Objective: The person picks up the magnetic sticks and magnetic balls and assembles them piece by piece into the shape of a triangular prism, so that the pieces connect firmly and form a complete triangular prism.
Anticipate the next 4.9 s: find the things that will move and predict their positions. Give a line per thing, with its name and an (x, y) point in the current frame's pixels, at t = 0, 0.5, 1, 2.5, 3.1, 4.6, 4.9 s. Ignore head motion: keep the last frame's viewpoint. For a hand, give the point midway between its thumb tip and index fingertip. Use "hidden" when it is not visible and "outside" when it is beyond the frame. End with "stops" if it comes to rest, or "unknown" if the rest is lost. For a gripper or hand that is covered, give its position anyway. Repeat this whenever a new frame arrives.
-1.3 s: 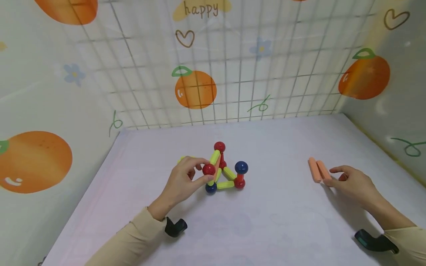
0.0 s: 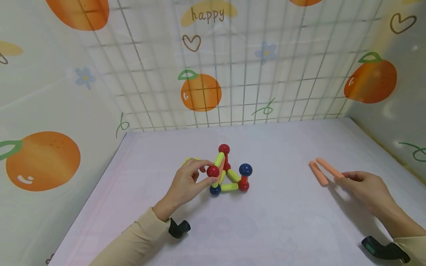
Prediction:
long orange magnetic stick: (330, 168) (305, 159) (266, 166) (232, 183) (231, 182) stops
right hand: (337, 176) (310, 169) (273, 176) (240, 191) (242, 188) (240, 184) (244, 179)

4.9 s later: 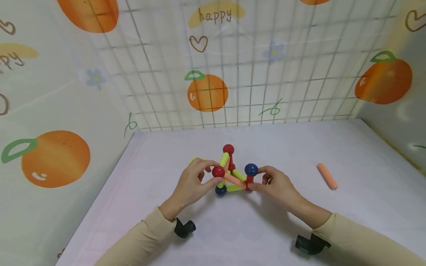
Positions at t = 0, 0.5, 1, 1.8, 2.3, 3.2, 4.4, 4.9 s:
short yellow-green magnetic stick: hidden hidden hidden (197, 165) (197, 165) (196, 166) (198, 166) (205, 160)
left hand: (219, 173) (219, 173) (220, 173) (201, 169) (188, 168) (190, 168) (193, 169) (200, 164)

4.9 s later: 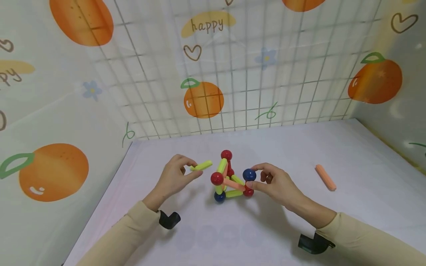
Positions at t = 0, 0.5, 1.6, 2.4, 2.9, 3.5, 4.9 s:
short yellow-green magnetic stick: (203, 166) (225, 169) (233, 175) (234, 177) (235, 178) (234, 177) (234, 158)
left hand: (199, 170) (218, 173) (227, 178) (228, 179) (227, 180) (228, 179) (218, 158)
right hand: (247, 177) (248, 177) (247, 177) (248, 177) (248, 177) (248, 177) (275, 164)

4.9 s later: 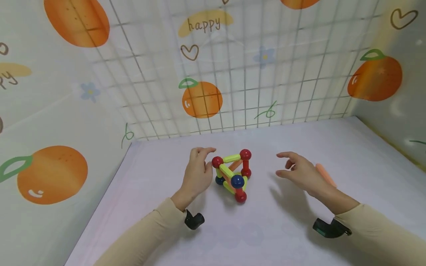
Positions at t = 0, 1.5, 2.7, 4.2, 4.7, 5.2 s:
long orange magnetic stick: (326, 174) (324, 175) (256, 170) (239, 174) stops
right hand: (275, 164) (331, 184) (264, 179) (251, 176) stops

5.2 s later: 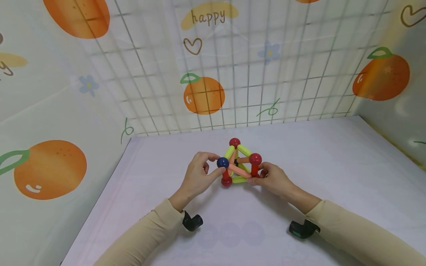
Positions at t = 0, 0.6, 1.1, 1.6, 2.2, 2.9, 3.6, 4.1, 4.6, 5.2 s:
short yellow-green magnetic stick: hidden hidden hidden hidden hidden (198, 165) (198, 165) (207, 159) (234, 153) (241, 162)
left hand: (221, 164) (223, 165) (222, 165) (223, 165) (220, 165) (189, 166) (193, 167) (202, 163) (227, 158) (235, 165)
right hand: (250, 176) (252, 171) (254, 161) stops

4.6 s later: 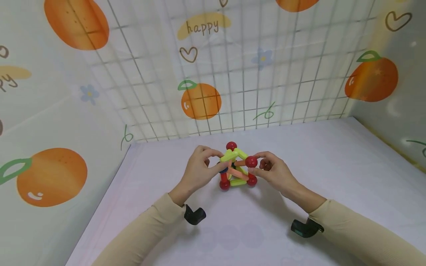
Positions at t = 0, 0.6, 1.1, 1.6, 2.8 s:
short yellow-green magnetic stick: (230, 156) (237, 165) (237, 165) (237, 165) hidden
left hand: (224, 161) (231, 167) stops

